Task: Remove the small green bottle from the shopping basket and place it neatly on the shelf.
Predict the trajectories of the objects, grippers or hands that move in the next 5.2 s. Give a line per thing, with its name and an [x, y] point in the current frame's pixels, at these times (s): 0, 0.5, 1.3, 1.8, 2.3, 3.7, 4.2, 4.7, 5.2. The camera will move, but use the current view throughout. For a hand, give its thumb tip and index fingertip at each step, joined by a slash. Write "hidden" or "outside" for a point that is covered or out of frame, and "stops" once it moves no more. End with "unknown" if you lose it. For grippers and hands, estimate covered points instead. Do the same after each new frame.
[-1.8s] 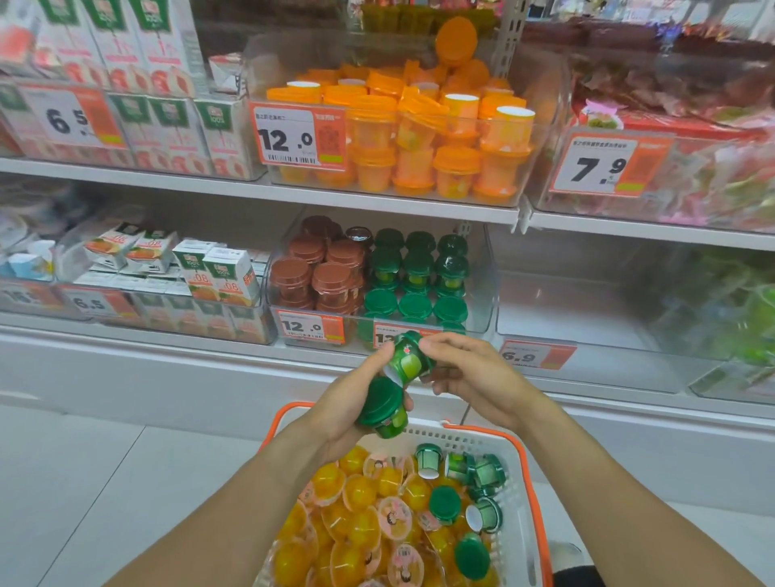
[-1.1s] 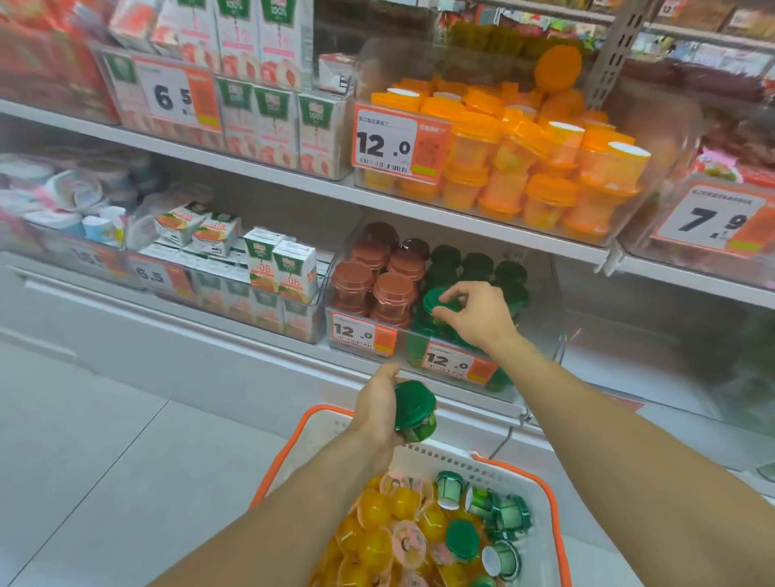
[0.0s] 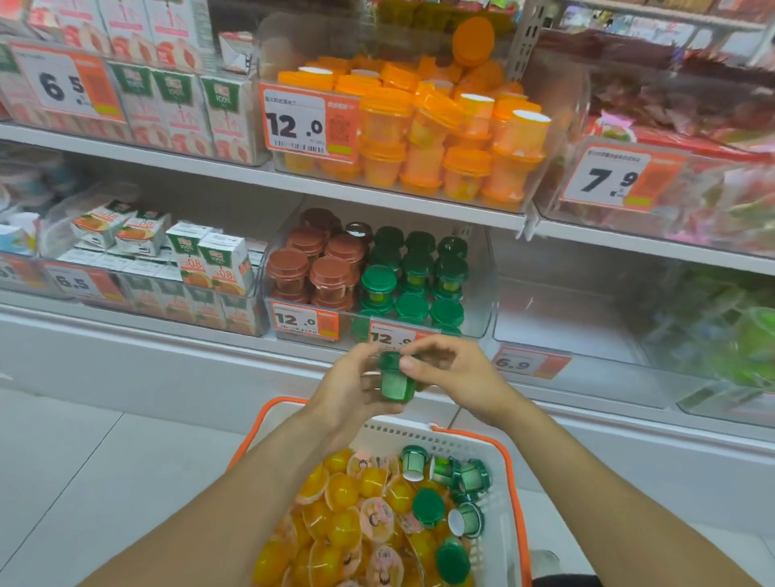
small green lidded cup: [396, 376] [398, 353] [414, 295] stops
small green lidded cup: [443, 470] [443, 470] [443, 470] [443, 470] [443, 470] [416, 383] [425, 351] [437, 320] [447, 296]
small green lidded cup: [414, 462] [414, 462] [414, 462] [414, 462] [414, 462] [361, 430] [391, 405] stops
left hand: [383, 347]/[403, 359] [385, 339]/[414, 356] [383, 349]/[403, 373] [393, 373]/[406, 397] [406, 475]/[387, 473] [399, 380]/[393, 448] [425, 364]/[423, 392] [420, 347]/[421, 380] [404, 357]/[407, 390]
right hand: [401, 364]/[401, 355] [422, 335]/[409, 331] [415, 295]/[416, 280] [440, 297]/[435, 293] [466, 520]/[468, 509] [411, 410]/[415, 360] [437, 359]/[435, 311] [432, 301]/[437, 298] [447, 292]/[460, 293]

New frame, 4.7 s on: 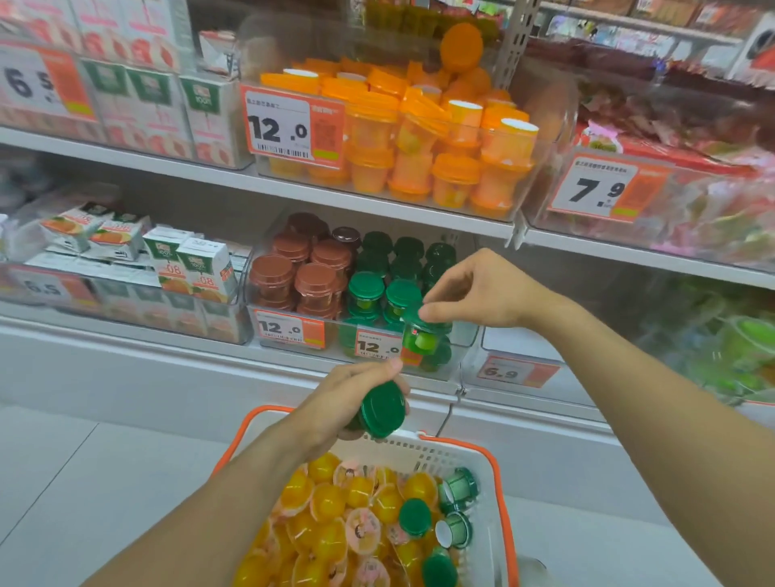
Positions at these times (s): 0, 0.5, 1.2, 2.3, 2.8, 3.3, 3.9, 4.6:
small green lidded cup: [424, 330] [435, 303] [435, 306] stops
small green lidded cup: [379, 409] [373, 411] [365, 383] [359, 297] [355, 309] stops
small green lidded cup: [459, 488] [459, 488] [459, 488] [459, 488] [459, 488] [459, 488] [451, 491] [436, 504]
small green lidded cup: [414, 517] [414, 517] [414, 517] [414, 517] [414, 517] [414, 517] [425, 515] [376, 476]
left hand: [406, 359]/[408, 391] [391, 368]/[394, 401] [363, 353]/[383, 366] [351, 367]/[360, 373] [353, 379]/[364, 390] [370, 415]/[373, 427] [428, 531]/[420, 485] [387, 454]/[396, 459]
right hand: [419, 311]/[424, 308] [435, 299]/[448, 300] [425, 280]/[434, 289] [365, 306]/[356, 291] [355, 313]/[351, 306] [424, 411]/[420, 405] [466, 500]/[454, 467] [441, 520]/[435, 488]

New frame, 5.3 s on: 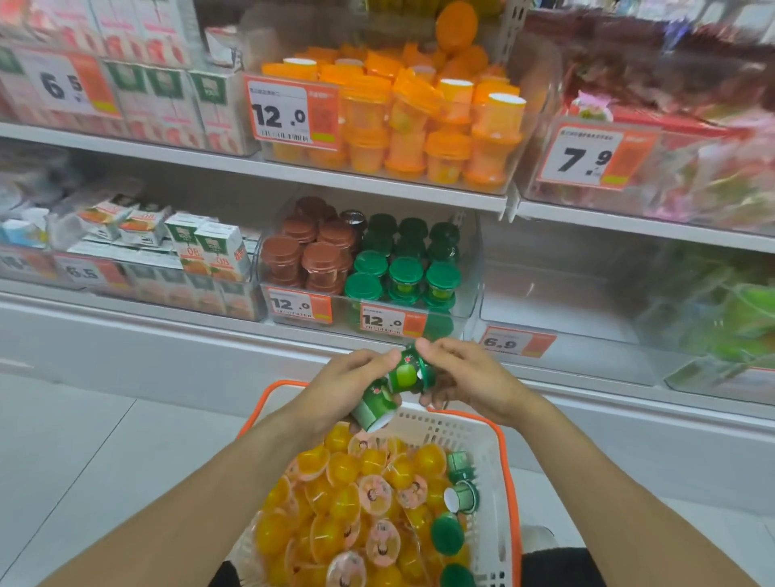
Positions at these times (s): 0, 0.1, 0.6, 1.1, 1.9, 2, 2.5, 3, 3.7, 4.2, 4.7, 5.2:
small green lidded cup: [412, 372] [410, 363] [410, 277] [397, 292] stops
small green lidded cup: [374, 405] [377, 399] [371, 373] [364, 354] [376, 342] [383, 346] [381, 353] [395, 355] [440, 299] stops
left hand: [398, 352]/[399, 371] [400, 349]/[399, 369] [381, 335]/[384, 352] [362, 325]/[375, 333] [392, 309]/[396, 331] [385, 310]/[401, 329] [389, 327]/[411, 347] [395, 323]/[403, 340] [397, 336]/[402, 342] [397, 340]/[403, 346] [402, 348]/[409, 356] [390, 471]/[378, 480]
right hand: [416, 342]/[409, 364] [419, 338]/[409, 356] [424, 274]/[428, 264] [394, 291]/[397, 288] [386, 350]/[379, 316] [389, 349]/[384, 320] [400, 328]/[383, 311] [398, 344]/[397, 329] [431, 294]/[436, 286] [447, 286]/[438, 292] [464, 287]/[451, 282] [436, 440]/[429, 426]

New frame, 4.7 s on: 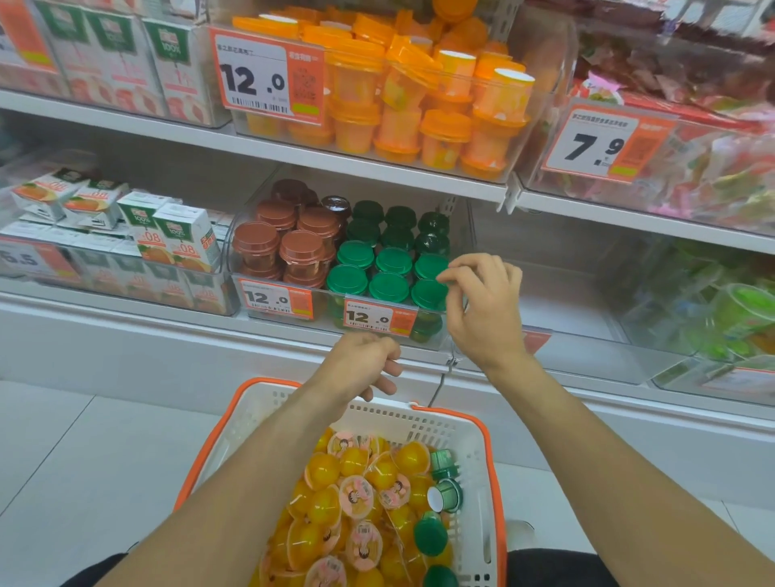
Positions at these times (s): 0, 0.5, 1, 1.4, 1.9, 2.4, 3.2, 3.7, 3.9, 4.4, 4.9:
small green lidded cup: [444, 496] [444, 496] [439, 493] [436, 497] [385, 412] [374, 354] [365, 234] [355, 236] stops
small green lidded cup: [431, 534] [431, 534] [436, 525] [408, 525] [340, 439] [357, 421] [338, 372] [339, 336] [336, 330] [388, 319] [380, 299]
left hand: [391, 348]/[397, 357] [374, 477]/[361, 486] [448, 554]/[423, 511] [408, 534]/[391, 525] [363, 386]/[375, 436] [395, 370]/[389, 378] [328, 326]/[350, 352] [328, 307]/[342, 321] [328, 301]/[337, 311] [370, 312]/[384, 321] [383, 323]/[358, 292]
right hand: [458, 283]/[445, 278] [423, 443]/[415, 428] [447, 500]/[449, 483] [439, 490]/[441, 476] [390, 423]/[381, 398] [413, 387]/[390, 335] [366, 224]/[380, 220] [357, 228]/[370, 219] [338, 282]/[341, 270] [402, 317]/[379, 288] [395, 287]/[388, 278]

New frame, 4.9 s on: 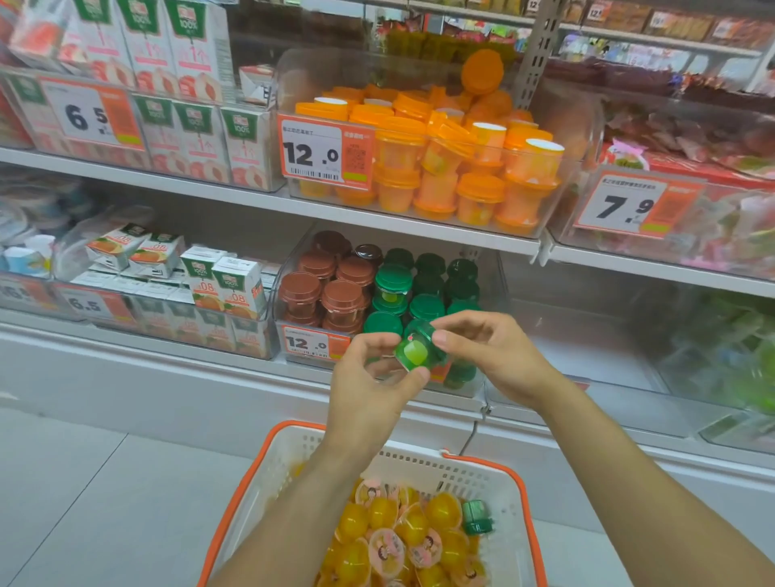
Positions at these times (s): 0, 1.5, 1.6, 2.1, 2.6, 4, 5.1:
small green lidded cup: [419, 347] [384, 309] stops
small green lidded cup: [476, 517] [476, 517] [476, 517] [466, 523] [476, 471] [428, 315] [428, 316]
small green lidded cup: outside outside outside outside [430, 550] [411, 418] [459, 334]
left hand: [425, 372]/[400, 341] outside outside outside [473, 515]/[474, 542] [419, 391]/[415, 394] [403, 365]/[419, 382]
right hand: [437, 338]/[429, 328] [487, 567]/[484, 547] [487, 567]/[480, 541] [473, 537]/[460, 493] [460, 445]/[471, 477] [421, 312]/[427, 300] [464, 330]/[469, 317]

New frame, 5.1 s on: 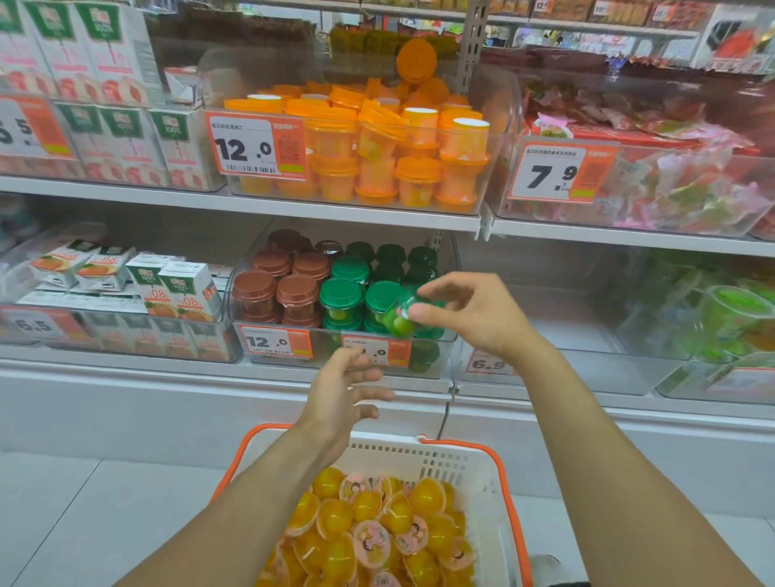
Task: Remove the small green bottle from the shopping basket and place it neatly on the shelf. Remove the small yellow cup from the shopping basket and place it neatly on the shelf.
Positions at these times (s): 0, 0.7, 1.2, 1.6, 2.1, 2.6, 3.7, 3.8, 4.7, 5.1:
small green lidded cup: [409, 313] [427, 306] stops
white shopping basket with orange handles: [373, 533] [373, 533] [373, 533] [365, 568] [371, 577] [369, 576] [647, 540] [665, 524] [567, 550] [549, 557]
left hand: [359, 350]/[376, 365] [368, 387]/[378, 393] [320, 471]/[314, 479] [245, 560]/[187, 562] [295, 490]/[294, 497] [398, 517]/[400, 544] [640, 543]/[628, 559] [673, 532]/[679, 533] [461, 519]/[466, 556] [426, 552]/[427, 565]
right hand: [410, 308]/[417, 295] [428, 295]/[426, 285] [377, 480]/[375, 468] [456, 529]/[453, 501] [508, 535]/[512, 525] [379, 505]/[361, 501] [592, 484]/[586, 508] [616, 483]/[611, 503] [644, 503]/[653, 527] outside

